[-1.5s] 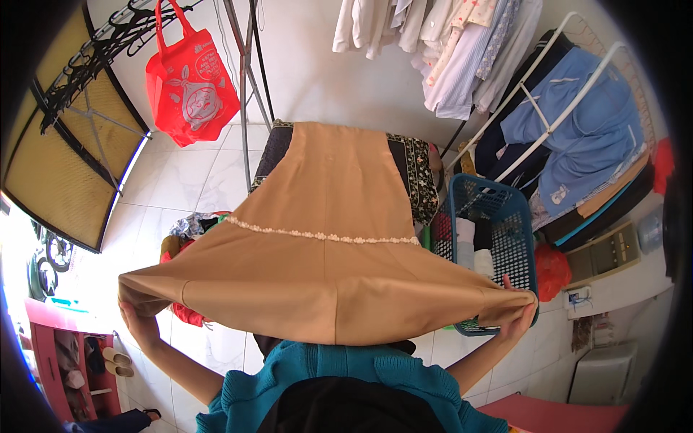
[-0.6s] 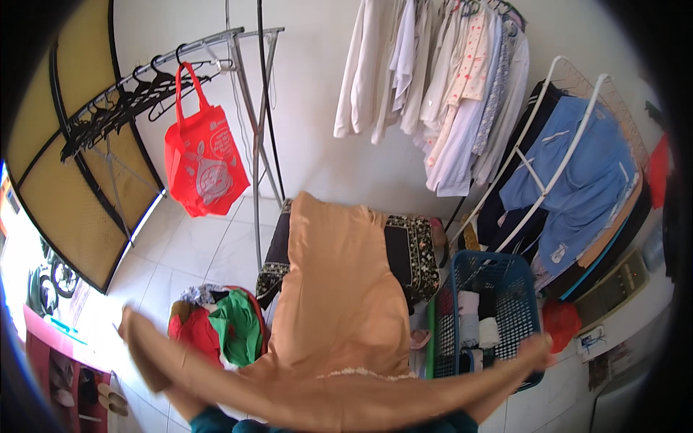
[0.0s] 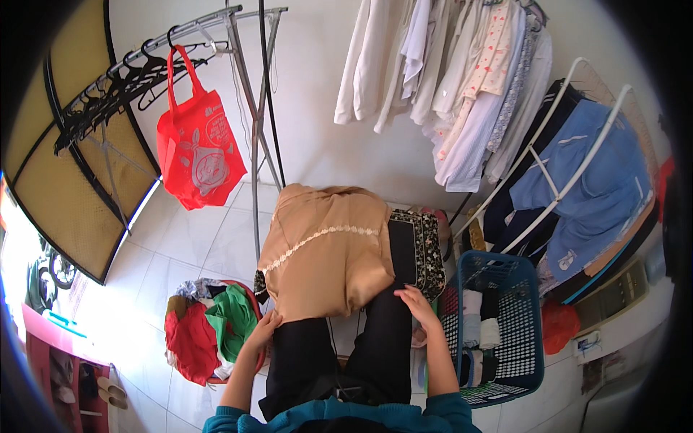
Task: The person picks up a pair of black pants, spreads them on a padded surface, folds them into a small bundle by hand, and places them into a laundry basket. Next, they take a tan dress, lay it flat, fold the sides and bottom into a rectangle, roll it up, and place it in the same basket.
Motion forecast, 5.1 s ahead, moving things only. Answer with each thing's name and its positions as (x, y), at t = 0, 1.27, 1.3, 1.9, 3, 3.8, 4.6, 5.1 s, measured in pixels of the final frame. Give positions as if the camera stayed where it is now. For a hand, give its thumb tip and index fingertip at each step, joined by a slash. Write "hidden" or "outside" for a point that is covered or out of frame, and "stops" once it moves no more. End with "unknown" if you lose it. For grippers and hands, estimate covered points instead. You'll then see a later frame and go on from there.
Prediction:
tan dress with floral trim: (328, 249) (335, 260) (334, 259) (351, 105) (348, 243) (360, 218) (348, 274) (341, 283)
left hand: (278, 313)/(281, 311) (246, 310)/(245, 311) (244, 302)/(243, 302) (210, 57)/(215, 56) (218, 256)/(224, 250) (274, 163)/(272, 153) (237, 348)/(232, 331) (261, 298)/(273, 303)
right hand: (405, 288)/(400, 285) (427, 324)/(424, 322) (426, 319)/(421, 320) (515, 115)/(506, 109) (477, 294)/(485, 287) (468, 200)/(461, 195) (450, 378)/(447, 368) (381, 327)/(382, 312)

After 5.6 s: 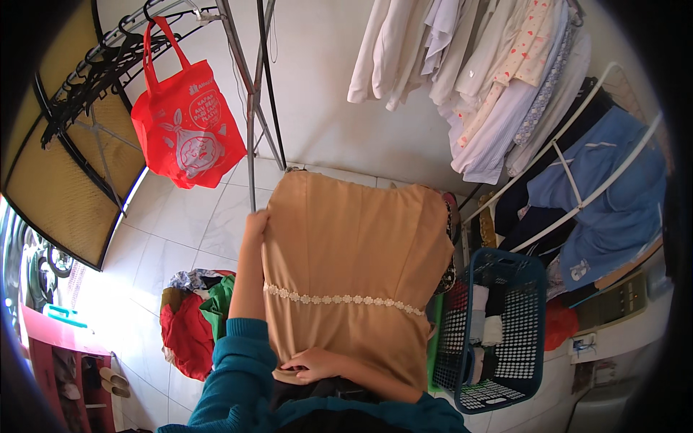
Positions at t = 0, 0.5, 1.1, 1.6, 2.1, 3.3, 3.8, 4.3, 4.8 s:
tan dress with floral trim: (352, 276) (358, 274) (344, 267) (352, 256) (349, 259) (351, 266) (356, 248) (344, 280) (357, 283)
left hand: (264, 211)/(267, 212) (347, 256)/(346, 237) (280, 223)/(274, 221) (265, 194)/(276, 193) (238, 214)/(245, 212) (198, 210)/(186, 204) (355, 280)/(361, 255) (265, 357)/(264, 343) (282, 356)/(275, 345)
right hand: (294, 379)/(282, 371) (292, 384)/(284, 375) (308, 284)/(303, 272) (306, 284)/(300, 264) (300, 291)/(290, 274) (302, 333)/(295, 323) (404, 202)/(392, 201) (406, 191)/(401, 190) (445, 220)/(440, 221)

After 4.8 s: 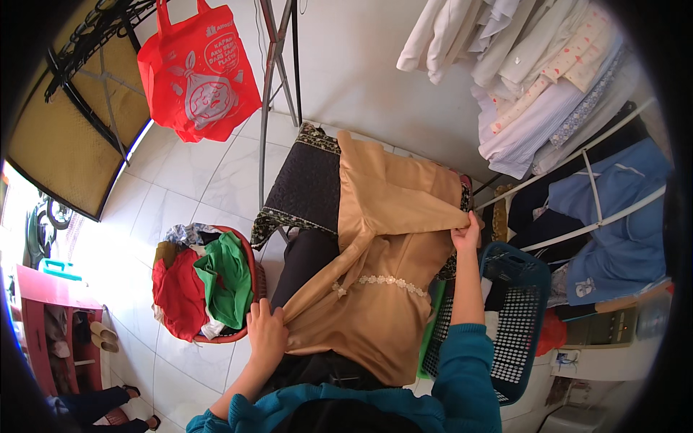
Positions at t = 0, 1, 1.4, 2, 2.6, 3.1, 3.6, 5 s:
tan dress with floral trim: (374, 260) (369, 259) (383, 259) (391, 261) (385, 266) (381, 264) (394, 258) (385, 260)
left hand: (283, 325)/(277, 314) (297, 360)/(296, 354) (344, 333)/(343, 306) (340, 336)/(345, 312) (294, 319)/(284, 308) (338, 241)/(323, 221) (390, 213)/(385, 192) (382, 247)/(381, 229)
right hand: (471, 210)/(465, 210) (474, 224)/(469, 223) (485, 244)/(482, 245) (512, 283)/(519, 280) (511, 225)/(516, 217) (492, 259)/(493, 251) (499, 280)/(501, 270) (446, 232)/(451, 235)

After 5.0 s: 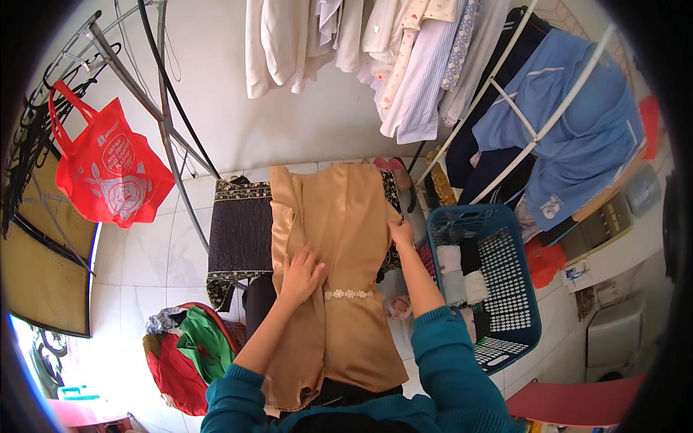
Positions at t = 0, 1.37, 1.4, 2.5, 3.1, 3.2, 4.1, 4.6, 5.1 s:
tan dress with floral trim: (336, 276) (336, 272) (335, 273) (328, 280) (326, 284) (326, 288) (313, 255) (292, 258) (300, 251)
left hand: (322, 268)/(315, 251) (313, 255)/(308, 238) (313, 255)/(308, 238) (323, 178)/(334, 173) (302, 143)/(313, 136) (277, 139)/(287, 134) (188, 206)/(195, 196) (172, 209)/(177, 194) (204, 248)/(206, 248)
right hand: (386, 223)/(394, 224) (472, 201)/(473, 201) (476, 203)/(478, 203) (357, 243)/(353, 211) (393, 361)/(391, 342) (379, 368)/(370, 343) (365, 178)/(370, 177) (317, 182)/(311, 172) (303, 275)/(296, 269)

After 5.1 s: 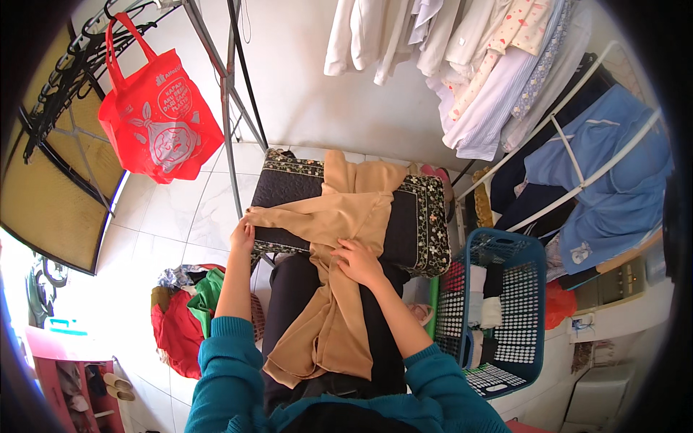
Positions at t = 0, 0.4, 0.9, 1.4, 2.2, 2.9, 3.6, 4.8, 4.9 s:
tan dress with floral trim: (341, 238) (325, 247) (332, 254) (341, 256) (344, 274) (349, 285) (358, 271) (350, 278) (350, 278)
left hand: (242, 213)/(244, 214) (239, 196)/(240, 191) (195, 218)/(210, 201) (310, 321)/(327, 315) (291, 351)/(280, 323) (285, 370)/(300, 364) (258, 305)/(271, 289) (300, 244)/(305, 232) (307, 216)/(306, 205)
right hand: (341, 262)/(334, 255) (343, 263)/(338, 257) (342, 262)/(336, 257) (390, 242)/(361, 246) (346, 376)/(338, 365) (375, 386)/(357, 372) (451, 331)/(435, 315) (406, 245)/(405, 235) (406, 217)/(413, 212)

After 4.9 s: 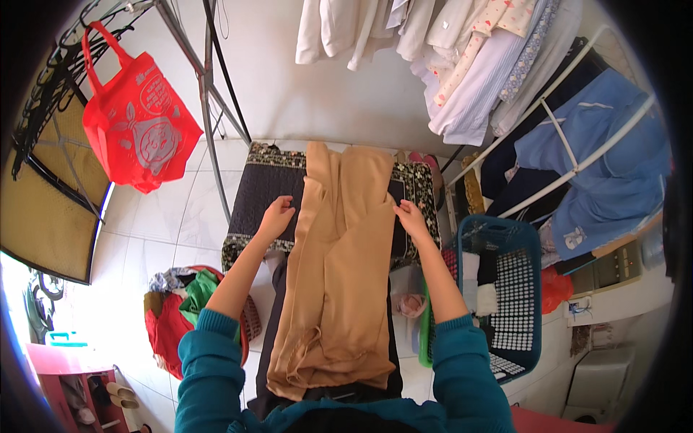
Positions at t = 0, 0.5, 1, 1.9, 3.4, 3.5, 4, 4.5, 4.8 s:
tan dress with floral trim: (339, 271) (339, 257) (338, 268) (337, 280) (335, 295) stops
left hand: (290, 211)/(288, 200) (316, 163)/(308, 165) (302, 212)/(313, 211) (301, 269)/(318, 257) (273, 383)/(296, 375) (274, 385)/(298, 374) (287, 375)/(299, 365) (282, 389)/(298, 378) (270, 385)/(300, 377)
right hand: (392, 207)/(399, 201) (371, 163)/(368, 168) (396, 211)/(380, 209) (368, 279)/(360, 267) (360, 351)/(365, 327) (353, 355)/(349, 338) (353, 392)/(325, 396) (385, 385)/(361, 381) (386, 381)/(363, 376)

